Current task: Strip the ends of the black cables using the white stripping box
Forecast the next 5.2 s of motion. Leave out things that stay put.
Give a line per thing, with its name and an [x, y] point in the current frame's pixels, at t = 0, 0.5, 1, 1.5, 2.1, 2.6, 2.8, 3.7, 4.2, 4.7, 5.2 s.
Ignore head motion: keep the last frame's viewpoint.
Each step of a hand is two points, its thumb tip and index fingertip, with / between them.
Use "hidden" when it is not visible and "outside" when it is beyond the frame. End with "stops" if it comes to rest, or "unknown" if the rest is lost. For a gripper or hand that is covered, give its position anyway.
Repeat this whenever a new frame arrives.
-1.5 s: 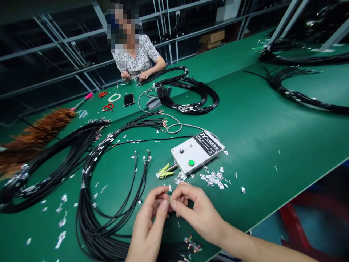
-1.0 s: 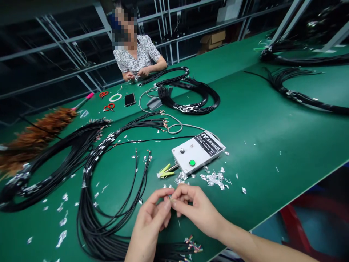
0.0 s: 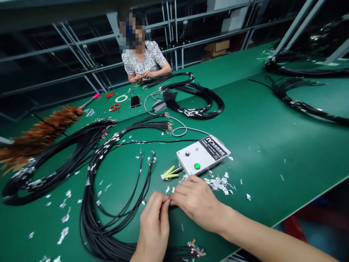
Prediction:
black cable: [130, 244] [125, 213] [131, 210] [130, 210] [124, 216] [123, 229] [115, 232] hidden hidden hidden hidden
black cable: hidden hidden hidden hidden hidden hidden hidden [169, 240] [126, 244] [124, 242] [124, 242]
left hand: [167, 199]/[172, 207] [157, 180]/[158, 187] [159, 177]/[161, 184] [159, 177]/[161, 184] [155, 181]/[156, 188] [163, 201]/[163, 199] [154, 205]/[154, 212] [180, 236]/[181, 243] [171, 206]/[177, 206] [173, 205]/[173, 214] [170, 207]/[171, 216]
right hand: [171, 197]/[178, 203] [173, 170]/[175, 174] [172, 171]/[174, 174] [174, 173]/[173, 168] [208, 176]/[202, 180] [166, 191]/[166, 198] [175, 181]/[175, 188] [187, 201]/[185, 214] [182, 213]/[178, 217] [176, 190]/[174, 194] [177, 194]/[171, 198]

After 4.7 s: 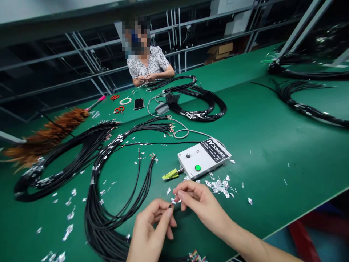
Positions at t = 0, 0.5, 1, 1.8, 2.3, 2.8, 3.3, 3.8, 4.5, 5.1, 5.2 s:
left hand: [173, 206]/[173, 215] [171, 208]/[172, 217] [171, 210]/[175, 219] [173, 207]/[176, 217] [172, 208]/[175, 220] [172, 209]/[170, 204] [162, 202]/[163, 207] [166, 201]/[165, 202] [166, 198]/[164, 203] [167, 199]/[167, 204] [167, 195]/[165, 201]
right hand: [176, 191]/[174, 195] [177, 195]/[171, 199] [175, 199]/[175, 205] [175, 199]/[175, 203] [168, 204]/[168, 207] [172, 208]/[173, 215] [166, 203]/[170, 211] [168, 203]/[171, 212] [173, 200]/[174, 206] [173, 197]/[175, 202] [173, 196]/[174, 197]

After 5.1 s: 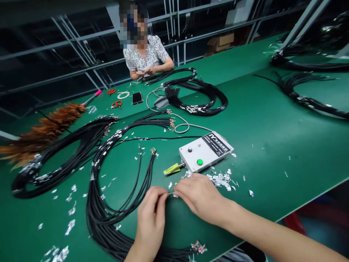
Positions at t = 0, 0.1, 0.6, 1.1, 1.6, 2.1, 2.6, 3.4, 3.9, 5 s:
black cable: [129, 239] [129, 238] [126, 213] [129, 208] [131, 207] [131, 208] [128, 211] [131, 190] hidden hidden
left hand: [169, 194]/[169, 198] [168, 190]/[167, 195] [162, 179]/[159, 185] [163, 172]/[160, 177] [164, 171]/[162, 176] [165, 171]/[162, 176] [162, 172]/[158, 178] [124, 160]/[122, 153] [179, 226]/[186, 228] [178, 202]/[179, 208]
right hand: [174, 191]/[176, 196] [174, 190]/[175, 192] [176, 170]/[175, 171] [176, 167]/[176, 172] [176, 168]/[176, 172] [183, 166]/[177, 162] [209, 171]/[202, 173] [201, 254]/[198, 249] [197, 239]/[183, 227] [176, 201]/[178, 202]

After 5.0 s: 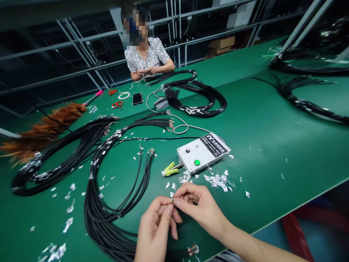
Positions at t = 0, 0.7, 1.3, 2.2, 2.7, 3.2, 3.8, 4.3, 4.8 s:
black cable: [130, 234] [130, 234] [130, 240] [124, 211] [129, 207] [130, 207] [130, 205] [136, 223] hidden
left hand: [174, 201]/[176, 207] [169, 202]/[171, 192] [168, 202]/[172, 206] [160, 174]/[158, 182] [163, 171]/[161, 178] [163, 171]/[161, 178] [163, 171]/[160, 177] [137, 167]/[135, 171] [132, 172]/[130, 174]
right hand: [172, 201]/[175, 202] [168, 198]/[172, 205] [175, 198]/[174, 205] [173, 167]/[174, 169] [174, 166]/[175, 169] [173, 167]/[174, 169] [207, 174]/[202, 178] [201, 202]/[193, 200] [199, 239]/[191, 239]

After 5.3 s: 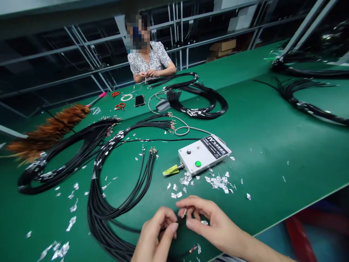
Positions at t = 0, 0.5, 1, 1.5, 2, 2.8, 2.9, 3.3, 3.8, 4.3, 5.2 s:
black cable: [131, 229] [124, 232] [123, 231] [124, 228] [124, 231] [125, 225] stops
left hand: [175, 219]/[175, 229] [167, 213]/[171, 214] [172, 211]/[169, 218] [170, 210]/[166, 217] [167, 206]/[166, 200] [163, 203]/[161, 207] [164, 203]/[162, 208] [161, 203]/[159, 209] [164, 202]/[162, 194] [162, 200]/[160, 203] [160, 203]/[157, 206]
right hand: [186, 219]/[178, 213] [183, 216]/[186, 229] [173, 210]/[171, 201] [165, 202]/[170, 204] [162, 206]/[167, 209] [164, 200]/[167, 201] [162, 200]/[166, 202] [162, 198]/[160, 202] [163, 201]/[164, 206] [164, 200]/[164, 204] [161, 199]/[162, 206]

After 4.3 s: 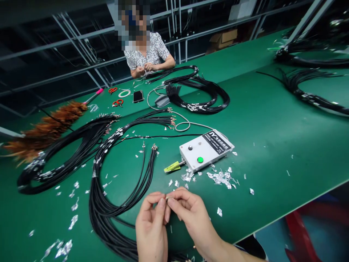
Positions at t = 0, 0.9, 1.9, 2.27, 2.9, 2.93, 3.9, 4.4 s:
right hand: [166, 198]/[166, 202] [163, 197]/[164, 203] [166, 197]/[169, 205] [166, 199]/[167, 203] [165, 200]/[166, 206] [165, 200]/[167, 207] [173, 208]/[168, 212] [163, 200]/[166, 204]

